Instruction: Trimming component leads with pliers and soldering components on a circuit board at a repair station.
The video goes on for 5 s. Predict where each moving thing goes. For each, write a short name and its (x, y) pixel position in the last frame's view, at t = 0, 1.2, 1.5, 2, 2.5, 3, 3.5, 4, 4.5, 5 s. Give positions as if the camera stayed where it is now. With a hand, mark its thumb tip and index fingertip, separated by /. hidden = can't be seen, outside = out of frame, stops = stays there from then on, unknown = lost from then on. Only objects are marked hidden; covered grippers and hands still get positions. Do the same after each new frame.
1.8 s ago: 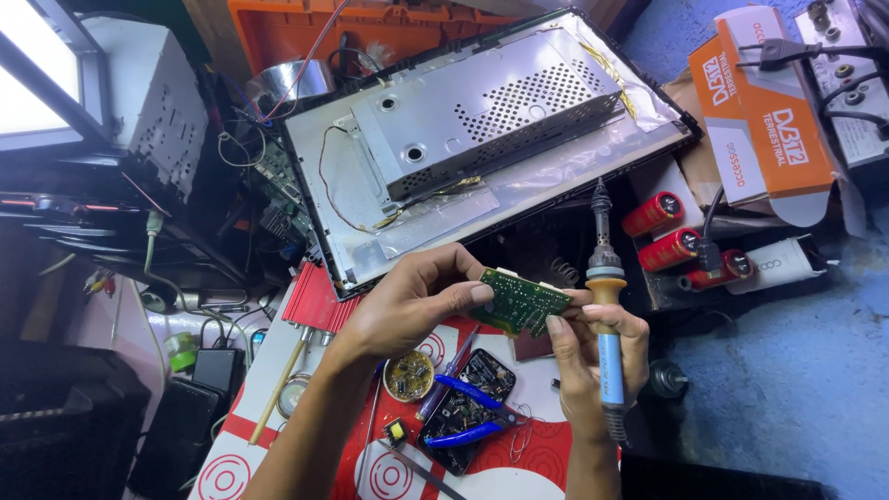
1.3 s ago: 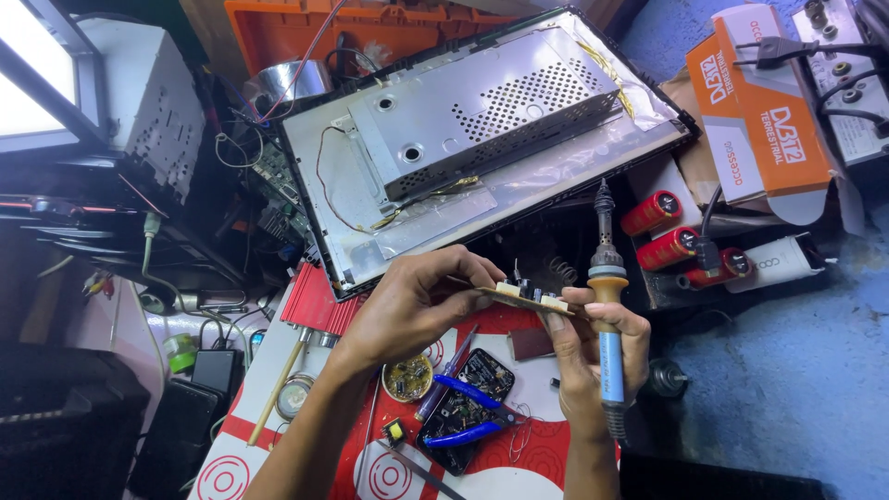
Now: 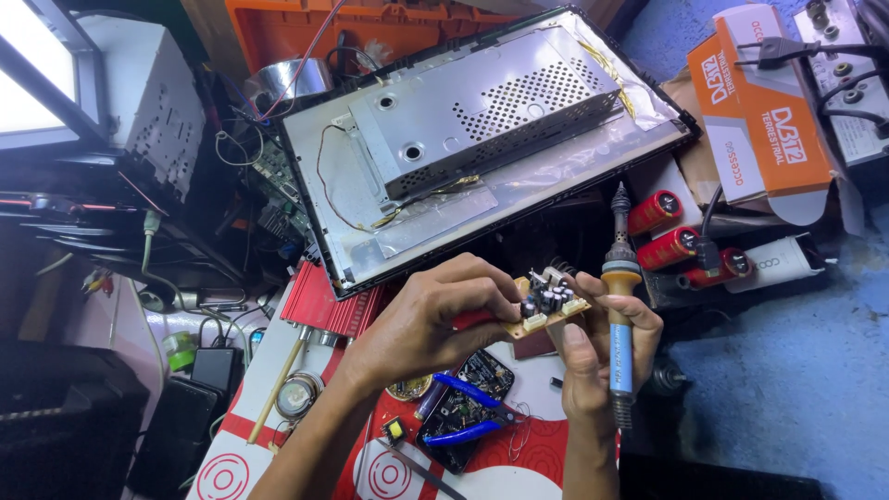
small green circuit board: (545, 308) (561, 325) (557, 318) (555, 306) (554, 306) (568, 309) (554, 304) (544, 306) (555, 315) (552, 317)
blue-handled soldering iron: (621, 299) (608, 296) (622, 297) (662, 315) (660, 316) (667, 307) (650, 310) (644, 311) stops
left hand: (517, 328)/(512, 324) (552, 380)/(526, 349) (529, 343)/(519, 340) (510, 292)/(509, 293) (508, 287)/(501, 294) (509, 315)/(538, 298) (507, 317)/(529, 289) (499, 308)/(520, 289) (506, 348)/(525, 313) (504, 351)/(519, 315)
right hand: (572, 334)/(609, 306) (597, 329)/(606, 303) (587, 330)/(621, 305) (601, 350)/(662, 331) (599, 352)/(662, 335) (624, 335)/(668, 318) (580, 335)/(645, 319) (568, 337)/(636, 324) (563, 332)/(631, 326) (558, 330)/(628, 325)

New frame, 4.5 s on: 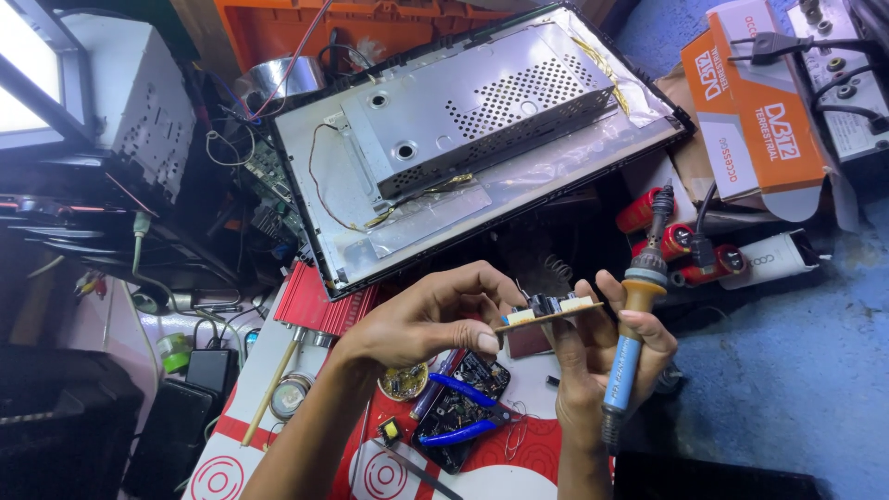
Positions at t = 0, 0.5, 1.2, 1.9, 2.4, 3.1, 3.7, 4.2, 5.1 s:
small green circuit board: (547, 311) (545, 313) (530, 311) (521, 313) (525, 315) (518, 305) (493, 268) (504, 273) (504, 288)
blue-handled soldering iron: (638, 307) (634, 306) (624, 306) (621, 306) (621, 306) (626, 308) (644, 340) (638, 363) (635, 347)
left hand: (498, 344)/(517, 309) (496, 347)/(511, 312) (484, 315)/(501, 300) (475, 317)/(498, 300) (480, 318)/(502, 300) (467, 310)/(491, 290) (447, 262)/(469, 251) (463, 276)/(477, 257) (462, 282)/(480, 273)
right hand: (557, 328)/(624, 321) (552, 326)/(620, 320) (541, 332)/(608, 320) (538, 333)/(603, 320) (540, 332)/(605, 316) (561, 333)/(610, 319) (664, 367)/(664, 338) (695, 388)/(651, 359) (649, 338)/(641, 337)

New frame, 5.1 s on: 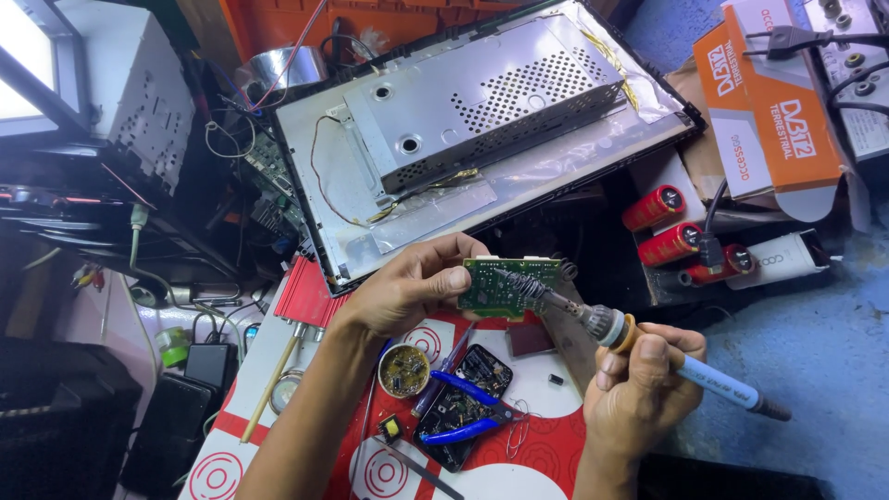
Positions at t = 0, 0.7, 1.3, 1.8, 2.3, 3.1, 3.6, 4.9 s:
small green circuit board: (510, 285) (510, 285) (507, 275) (507, 283) (506, 285) (497, 253) (490, 243) (481, 242)
blue-handled soldering iron: (642, 347) (646, 353) (637, 358) (639, 349) (641, 338) (593, 362) (556, 368) (553, 366)
left hand: (467, 279)/(485, 270) (467, 286)/(486, 271) (467, 282)/(483, 265) (464, 286)/(482, 270) (464, 287)/(483, 272) (460, 264)/(470, 243) (450, 255)/(462, 232) (442, 261)/(454, 234)
right hand: (656, 338)/(648, 337) (660, 349)/(648, 347) (645, 353)/(644, 352) (650, 346)/(642, 345) (653, 335)/(639, 335) (583, 372)/(607, 362) (541, 376)/(561, 378) (539, 377)/(560, 376)

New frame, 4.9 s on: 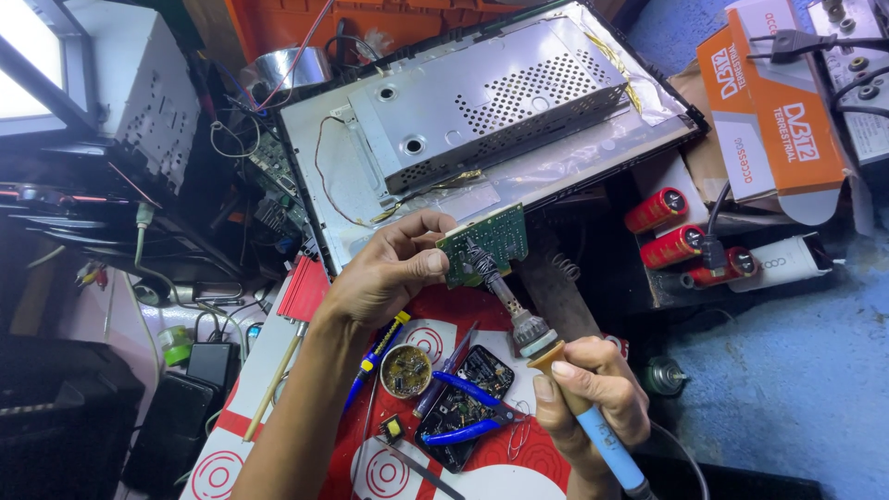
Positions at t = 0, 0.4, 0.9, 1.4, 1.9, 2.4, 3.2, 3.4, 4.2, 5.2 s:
small green circuit board: (485, 244) (483, 247) (483, 246) (480, 250) (477, 253) (477, 253) (478, 253) (478, 255) (488, 271) (484, 283)
blue-handled soldering iron: (556, 368) (552, 368) (552, 368) (553, 369) (556, 371) (557, 371) (558, 375) (571, 367) (604, 357) (610, 364)
left hand: (446, 263)/(457, 236) (446, 264)/(455, 238) (448, 266)/(456, 241) (444, 268)/(453, 245) (443, 271)/(452, 246) (443, 272)/(452, 247) (445, 274)/(454, 245) (442, 277)/(454, 248) (441, 273)/(463, 256) (441, 290)/(462, 268)
right hand: (541, 379)/(562, 379) (536, 380)/(558, 380) (537, 380)/(558, 382) (541, 381)/(563, 379) (542, 383)/(565, 379) (546, 380)/(568, 375) (538, 389)/(552, 386) (557, 381)/(578, 375) (605, 364)/(610, 356) (606, 371)/(614, 363)

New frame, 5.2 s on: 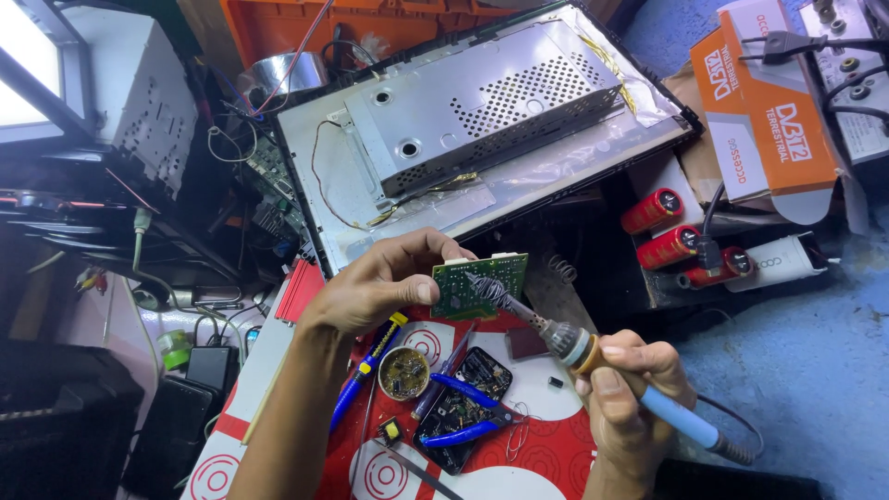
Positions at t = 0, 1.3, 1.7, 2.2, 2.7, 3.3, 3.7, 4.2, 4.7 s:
small green circuit board: (479, 285) (481, 261) (476, 256) (473, 251) (469, 245) (469, 243) (476, 252) (476, 249) (471, 240)
blue-handled soldering iron: (606, 364) (575, 370) (578, 361) (566, 361) (568, 359) (567, 360) (563, 361) stops
left hand: (436, 292)/(458, 270) (454, 281)/(455, 255) (455, 286)/(450, 255) (448, 279)/(450, 247) (448, 282)/(444, 248) (450, 283)/(443, 247) (445, 265)/(450, 242) (444, 263)/(452, 240) (450, 277)/(443, 242)
right hand: (602, 371)/(610, 363) (564, 383)/(582, 377) (571, 372)/(587, 365) (558, 372)/(579, 362) (558, 367)/(577, 360) (557, 370)/(576, 362) (554, 375)/(577, 366) (550, 376)/(570, 371) (552, 371)/(572, 362)

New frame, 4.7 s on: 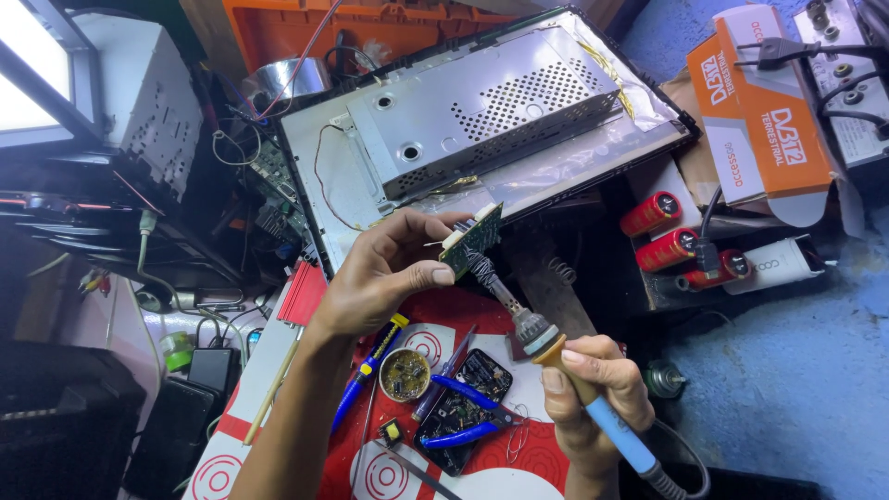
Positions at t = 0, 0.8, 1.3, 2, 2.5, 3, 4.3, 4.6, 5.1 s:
small green circuit board: (472, 242) (467, 233) (475, 241) (478, 246) (495, 270) (551, 300) (571, 337) (558, 347) (566, 340)
blue-handled soldering iron: (560, 361) (583, 346) (580, 359) (579, 359) (615, 367) (642, 319) (633, 312) (604, 304) (617, 306)
left hand: (451, 278)/(444, 244) (459, 284)/(443, 246) (454, 286)/(443, 249) (455, 285)/(448, 249) (459, 271)/(470, 255) (534, 347)/(527, 314) (565, 401)/(560, 345) (579, 425)/(550, 357) (580, 409)/(557, 353)
right hand: (552, 372)/(572, 363) (578, 358)/(594, 348) (575, 371)/(592, 361) (574, 370)/(589, 363) (617, 381)/(626, 366) (621, 343)/(634, 317) (600, 335)/(627, 319) (598, 337)/(607, 315) (601, 333)/(616, 315)

